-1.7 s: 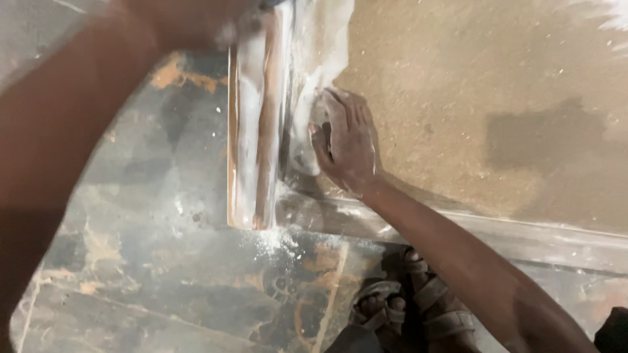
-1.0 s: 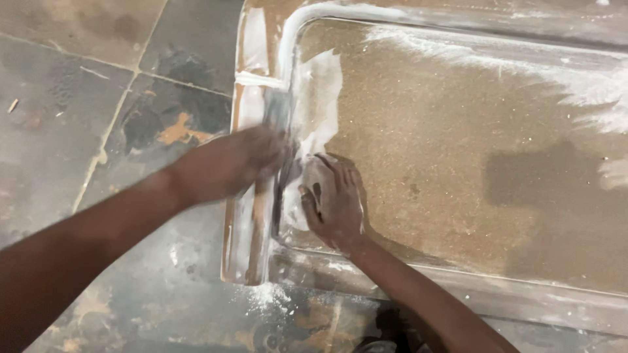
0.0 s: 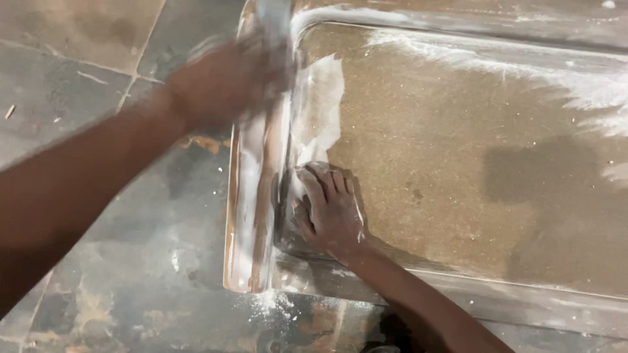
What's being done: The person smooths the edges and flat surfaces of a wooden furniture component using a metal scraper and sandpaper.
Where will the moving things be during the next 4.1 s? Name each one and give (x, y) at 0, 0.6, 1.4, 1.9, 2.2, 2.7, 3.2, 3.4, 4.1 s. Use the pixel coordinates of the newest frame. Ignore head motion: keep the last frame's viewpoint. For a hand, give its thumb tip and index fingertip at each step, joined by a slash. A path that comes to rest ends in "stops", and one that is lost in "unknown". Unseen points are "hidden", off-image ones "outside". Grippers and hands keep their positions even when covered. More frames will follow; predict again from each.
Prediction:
folded grey-blue sandpaper: (274, 22) (281, 24) (300, 26) (262, 34) (260, 104) (270, 72) (296, 129) (284, 97) (286, 110)
left hand: (271, 114)/(291, 86) (294, 108)/(307, 75) (291, 102)/(294, 88) (270, 113)/(280, 90) (260, 157)/(273, 124) (274, 138)/(276, 117) (302, 184)/(304, 169) (288, 164)/(283, 153) (249, 148)/(231, 122)
right hand: (297, 199)/(302, 170) (302, 200)/(306, 173) (326, 136)/(339, 120) (311, 128)/(315, 94) (294, 124)/(303, 96) (302, 121)/(311, 91) (309, 152)/(314, 125) (298, 119)/(307, 90) (264, 138)/(282, 102)

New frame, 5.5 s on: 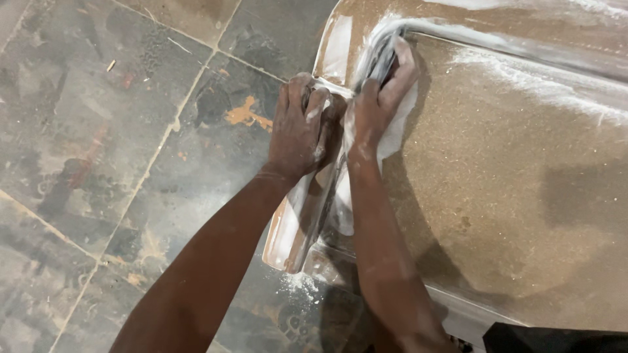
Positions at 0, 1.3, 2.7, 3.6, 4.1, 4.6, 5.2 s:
folded grey-blue sandpaper: (383, 59) (408, 60) (391, 80) (372, 42) (365, 30) (363, 31) (365, 37)
left hand: (328, 115)/(325, 90) (321, 115)/(320, 90) (315, 113)/(313, 88) (325, 124)/(316, 87) (324, 122)/(314, 88) (318, 122)/(314, 90) (317, 128)/(314, 92)
right hand: (370, 85)/(405, 60) (394, 82)/(419, 65) (364, 88)/(375, 59) (345, 64)/(368, 33) (328, 62)/(361, 26) (330, 75)/(356, 40) (330, 83)/(364, 41)

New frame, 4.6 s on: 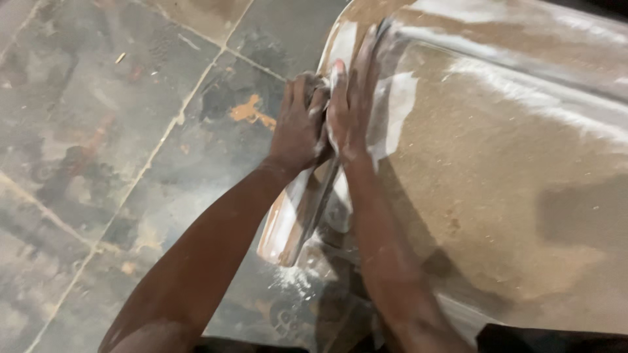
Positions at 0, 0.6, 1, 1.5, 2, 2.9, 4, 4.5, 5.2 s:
folded grey-blue sandpaper: (380, 35) (382, 42) (394, 35) (371, 72) (376, 79) (410, 59) (425, 17) (428, 8) (506, 15)
left hand: (329, 120)/(328, 89) (328, 126)/(328, 91) (331, 126)/(331, 94) (339, 127)/(337, 101) (338, 129)/(339, 104) (444, 70)/(399, 60) (462, 17)/(416, 16) (461, 10)/(414, 9) outside/(468, 1)
right hand: (344, 76)/(372, 43) (344, 84)/(380, 45) (348, 74)/(382, 37) (348, 100)/(377, 65) (364, 109)/(395, 79) outside outside outside outside

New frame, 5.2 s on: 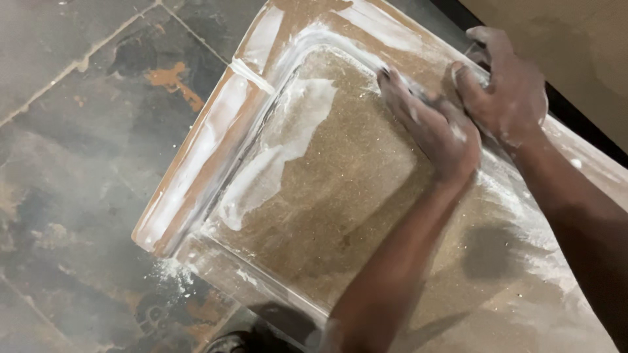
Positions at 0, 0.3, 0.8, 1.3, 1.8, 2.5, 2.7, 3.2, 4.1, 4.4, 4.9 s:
folded grey-blue sandpaper: (407, 90) (411, 85) (397, 67) (338, 21) (375, 57) (362, 44) (426, 100) (367, 42) (360, 57) (453, 127) (387, 79)
left hand: (428, 78)/(378, 63) (422, 81)/(376, 63) (444, 81)/(395, 55) (407, 47)/(357, 22) (423, 64)/(373, 44) (414, 58)/(355, 41) (445, 96)/(391, 73) (415, 63)/(373, 37) (374, 66)/(334, 50) (448, 127)/(415, 102) (400, 88)/(371, 67)
right hand: (456, 69)/(475, 34) (463, 61)/(485, 31) (467, 61)/(490, 28) (475, 62)/(504, 25) (474, 65)/(511, 22) (481, 62)/(539, 12) (482, 67)/(534, 11) (493, 68)/(545, 17) (499, 62)/(556, 8) (492, 65)/(536, 17) (497, 60)/(525, 20)

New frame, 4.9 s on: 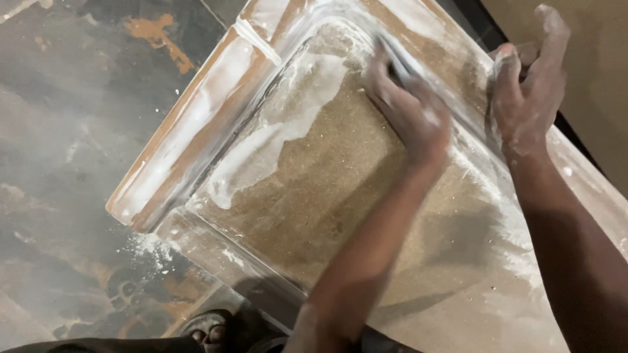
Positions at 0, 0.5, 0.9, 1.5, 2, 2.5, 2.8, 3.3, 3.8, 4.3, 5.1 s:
folded grey-blue sandpaper: (397, 61) (376, 41) (402, 62) (420, 73) (593, 288) (480, 170) (622, 292) (504, 136) (505, 113) (481, 125) (486, 186)
left hand: (409, 73)/(383, 45) (399, 67)/(374, 28) (415, 68)/(389, 39) (449, 96)/(408, 70) (621, 320)/(597, 274) (513, 200)/(462, 170) outside/(586, 255) (555, 177)/(479, 131) (549, 145)/(476, 89) (537, 176)/(483, 110) (471, 234)/(499, 225)
right hand: (510, 55)/(542, 17) (501, 54)/(535, 19) (495, 61)/(529, 24) (607, 242)/(626, 220) outside outside outside (566, 319)/(587, 319) (509, 256)/(548, 248) (504, 253)/(540, 244) (479, 214)/(517, 189)

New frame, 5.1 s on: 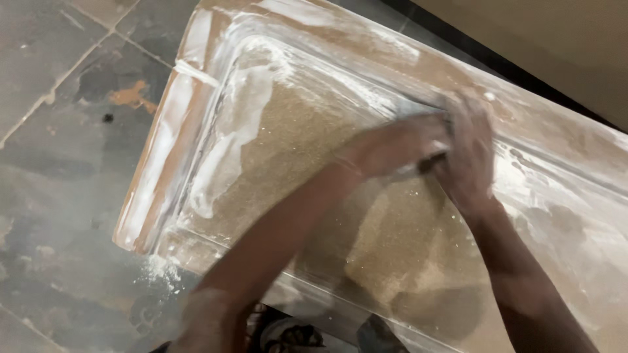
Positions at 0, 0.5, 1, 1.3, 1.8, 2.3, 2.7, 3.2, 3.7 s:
folded grey-blue sandpaper: (422, 113) (601, 137) (479, 67) outside (381, 59) (552, 162) (338, 46) (295, 15) (283, 16)
left hand: (429, 157)/(447, 140) (313, 46)/(336, 22) (302, 22)/outside (296, 24)/outside (290, 25)/outside (268, 26)/outside (236, 66)/(183, 11) (228, 60)/(170, 15) (220, 58)/(160, 16)
right hand: (424, 137)/(441, 103) (601, 149)/(603, 140) (424, 100)/(459, 56) (608, 219)/outside (345, 104)/(375, 57) (484, 173)/(526, 144) (296, 73)/(311, 34) (263, 51)/(272, 13) (246, 60)/(261, 15)

